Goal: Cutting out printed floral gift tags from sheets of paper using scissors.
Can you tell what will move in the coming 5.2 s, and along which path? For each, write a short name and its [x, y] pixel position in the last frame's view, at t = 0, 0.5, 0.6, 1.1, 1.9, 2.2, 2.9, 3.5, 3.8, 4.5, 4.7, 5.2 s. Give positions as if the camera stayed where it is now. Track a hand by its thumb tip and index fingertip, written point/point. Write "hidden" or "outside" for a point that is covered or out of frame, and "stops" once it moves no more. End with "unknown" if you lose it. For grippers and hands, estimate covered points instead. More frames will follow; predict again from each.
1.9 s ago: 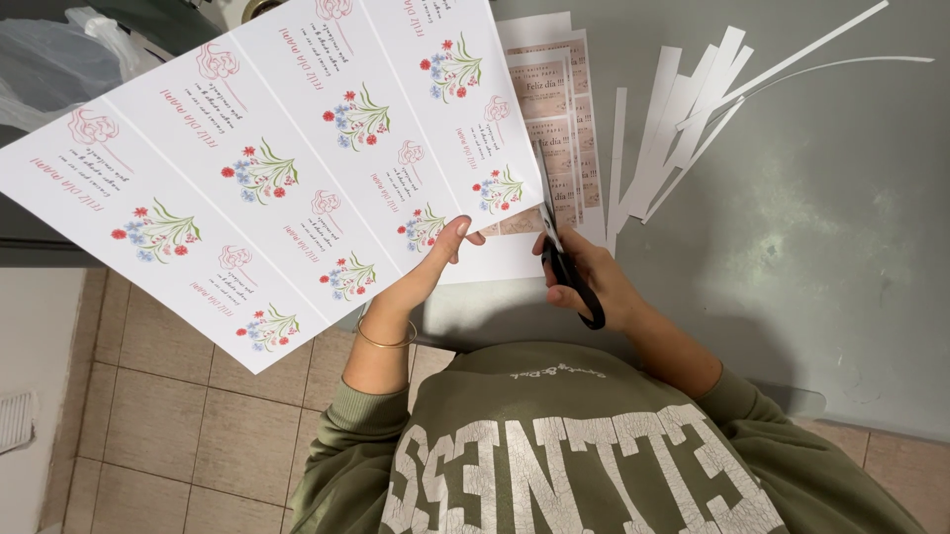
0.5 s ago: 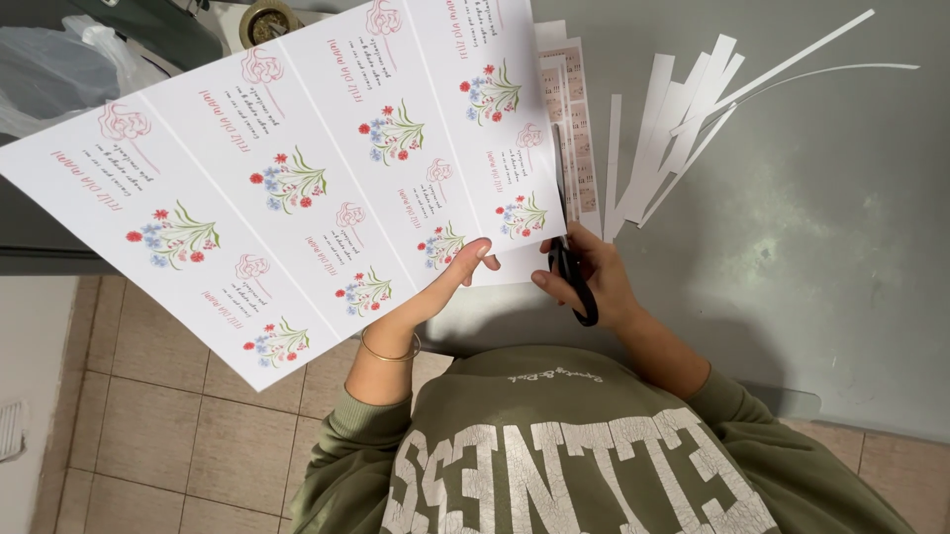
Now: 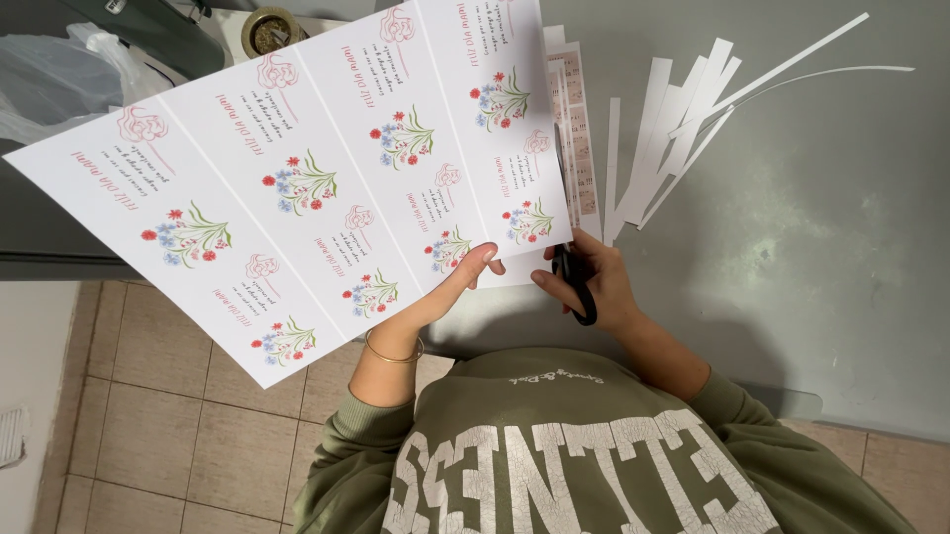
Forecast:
black-handled scissors: [568, 245] [584, 256] [585, 256] [595, 244] [630, 214] [666, 197] [706, 176] [653, 162] [563, 277] [528, 260] stops
sheet of printed floral gift tags: [327, 181] [360, 180] [365, 182] [391, 196] [440, 200] [476, 199] [512, 165] [386, 162] [326, 159] [347, 176] stops
left hand: [496, 249]/[496, 265] [509, 260]/[509, 260] [510, 261]/[510, 263] [522, 275]/[521, 281] [549, 289]/[544, 304] [571, 291]/[563, 304] [585, 250]/[581, 264] [491, 222]/[493, 230] [458, 204]/[469, 222] [479, 223]/[487, 239] stops
right hand: [538, 278]/[543, 245] [545, 267]/[549, 242] [546, 266]/[550, 243] [557, 268]/[563, 228] [581, 263]/[596, 214] [609, 246]/[632, 196] [682, 196]/[677, 176] [593, 211]/[617, 170] [558, 333]/[549, 286] [522, 318]/[518, 271] [523, 317]/[519, 270] [518, 308]/[522, 276]

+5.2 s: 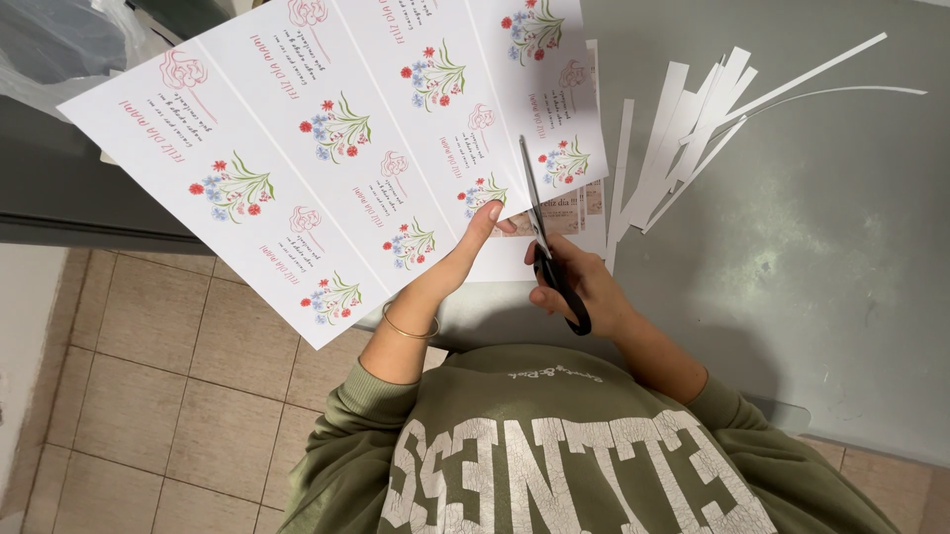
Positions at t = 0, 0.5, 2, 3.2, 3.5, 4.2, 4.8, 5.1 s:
black-handled scissors: [543, 246] [544, 246] [556, 245] [568, 238] [568, 237] [579, 278] [586, 278] [584, 250]
sheet of printed floral gift tags: [365, 147] [367, 148] [399, 149] [440, 162] [443, 163] [457, 170] [469, 176] [465, 176]
left hand: [499, 207]/[507, 223] [501, 209]/[510, 232] [521, 229]/[524, 239] [541, 253]/[546, 256] [543, 255]/[548, 258] [551, 257]/[555, 254] [556, 261]/[565, 267] [555, 262]/[563, 264]
right hand: [528, 295]/[531, 263] [525, 296]/[537, 268] [528, 282]/[543, 269] [540, 270]/[543, 252] [539, 272]/[544, 259] [549, 268]/[649, 198] [559, 274]/[639, 226] [555, 274]/[617, 198]

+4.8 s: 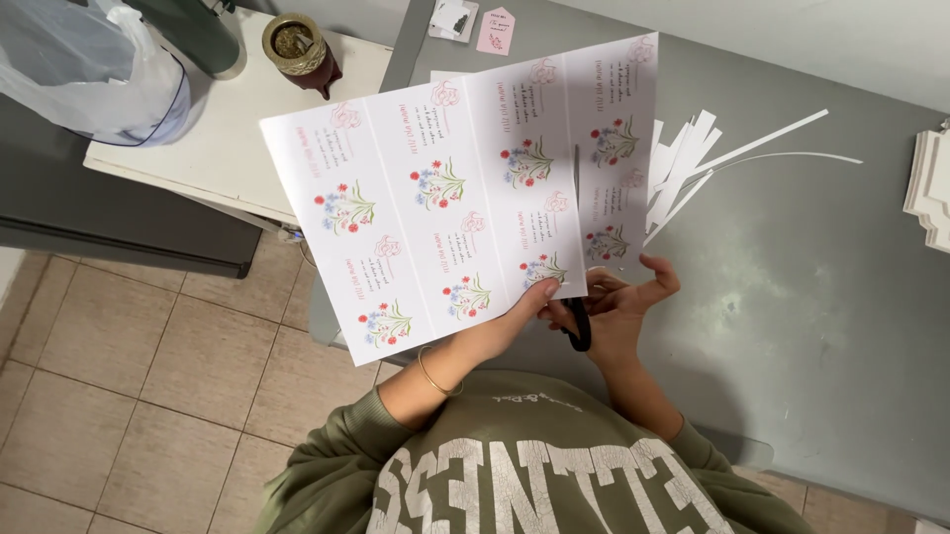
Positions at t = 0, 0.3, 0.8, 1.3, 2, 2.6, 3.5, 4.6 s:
black-handled scissors: [579, 304] [577, 277] [577, 262] [578, 261] [579, 261] [580, 263] [612, 251] [623, 285]
sheet of printed floral gift tags: [475, 200] [471, 199] [468, 214] [470, 218] [465, 223] [461, 229] [477, 252] [451, 175]
strip of two floral tags: hidden hidden hidden hidden hidden hidden [671, 190] [675, 232]
left hand: [553, 284]/[561, 291] [552, 285]/[560, 288] [558, 297]/[552, 318] [558, 307]/[551, 328] [561, 312]/[558, 325] [559, 316]/[556, 337] [575, 336]/[562, 361] [572, 247]/[564, 269]
right hand: [553, 298]/[630, 257] [550, 298]/[610, 230] [550, 295]/[558, 251] [553, 297]/[552, 255] [561, 295]/[558, 254] [561, 294]/[557, 264] [579, 286]/[588, 245] [626, 337]/[604, 287]

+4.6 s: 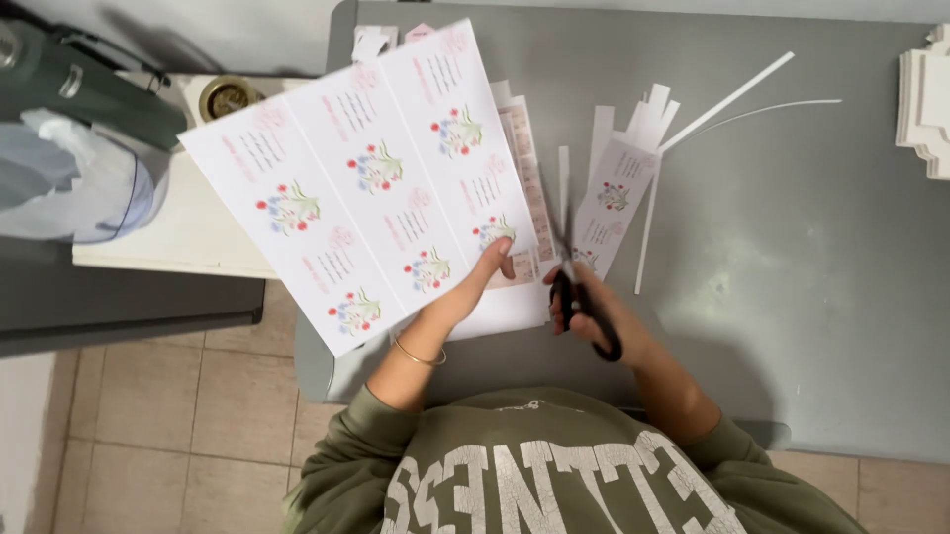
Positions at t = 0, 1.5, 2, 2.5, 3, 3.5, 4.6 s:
black-handled scissors: [568, 270] [524, 287] [525, 288] [531, 287] [541, 283] [548, 281] [559, 271]
sheet of printed floral gift tags: [378, 193] [325, 214] [326, 217] [326, 217] [360, 213] [379, 219] [411, 226]
left hand: [509, 242]/[508, 264] [476, 254]/[467, 232] [479, 259]/[469, 235] [486, 263]/[477, 242] [499, 273]/[487, 242] [512, 286]/[504, 253] [530, 302]/[528, 284]
right hand: [575, 321]/[554, 275] [530, 346]/[507, 290] [519, 343]/[511, 296] [515, 332]/[521, 307] [519, 324]/[525, 303] [521, 314]/[522, 288] [530, 308]/[532, 280]

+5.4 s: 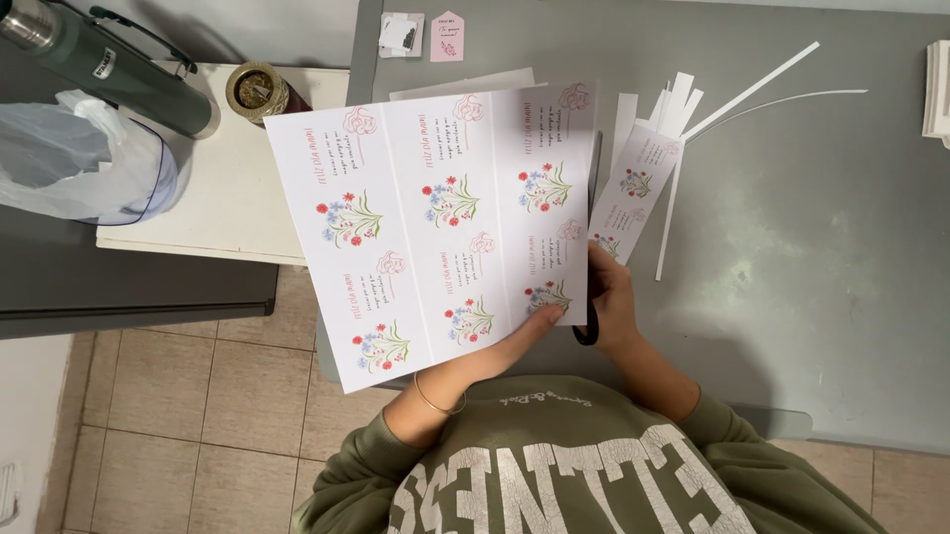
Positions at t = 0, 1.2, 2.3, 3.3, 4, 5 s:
black-handled scissors: [591, 245] [625, 213] [671, 131] [549, 272] stops
sheet of printed floral gift tags: [442, 230] [486, 237] [511, 186] [416, 157] [430, 164] [431, 161]
left hand: [555, 315]/[547, 275] [582, 324]/[574, 294] [592, 259]/[585, 230] [490, 232]/[476, 201] [504, 240]/[495, 214] [508, 245]/[499, 219]
right hand: [551, 297]/[561, 248] [582, 268]/[594, 225] [615, 185]/[632, 155] [550, 332]/[538, 288] [554, 336]/[531, 280] [539, 327]/[542, 290]

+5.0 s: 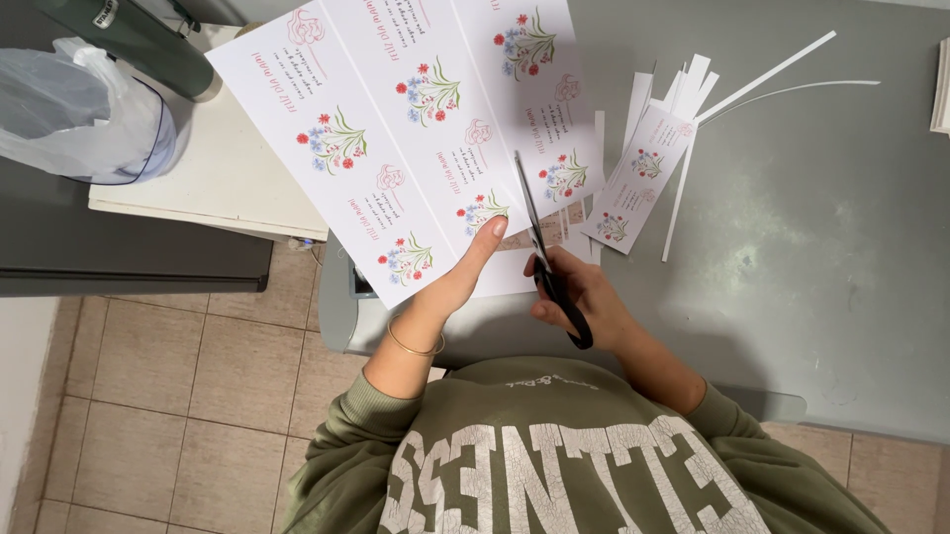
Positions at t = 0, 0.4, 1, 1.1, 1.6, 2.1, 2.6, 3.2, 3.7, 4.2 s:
black-handled scissors: [540, 255] [542, 256] [548, 253] [548, 253] [549, 254] [558, 249] [562, 280] [569, 228] [570, 230] [577, 231]
sheet of printed floral gift tags: [425, 133] [428, 136] [460, 141] [460, 142] [465, 148] [482, 158] [478, 156] [493, 180] [493, 183] [484, 200]
left hand: [500, 226]/[493, 199] [502, 228]/[494, 201] [519, 244]/[509, 217] [521, 245]/[513, 217] [521, 246]/[515, 221] [534, 260]/[531, 234] [536, 255]/[533, 235] [550, 278]/[550, 259] [551, 283]/[545, 242] [556, 293]/[549, 258]
right hand: [528, 312]/[533, 275] [525, 308]/[534, 283] [526, 294]/[534, 273] [526, 295]/[534, 272] [526, 291]/[536, 277] [534, 281]/[537, 264] [535, 279]/[575, 253] [547, 278]/[552, 225] [548, 275]/[547, 233] [546, 265]/[554, 223]

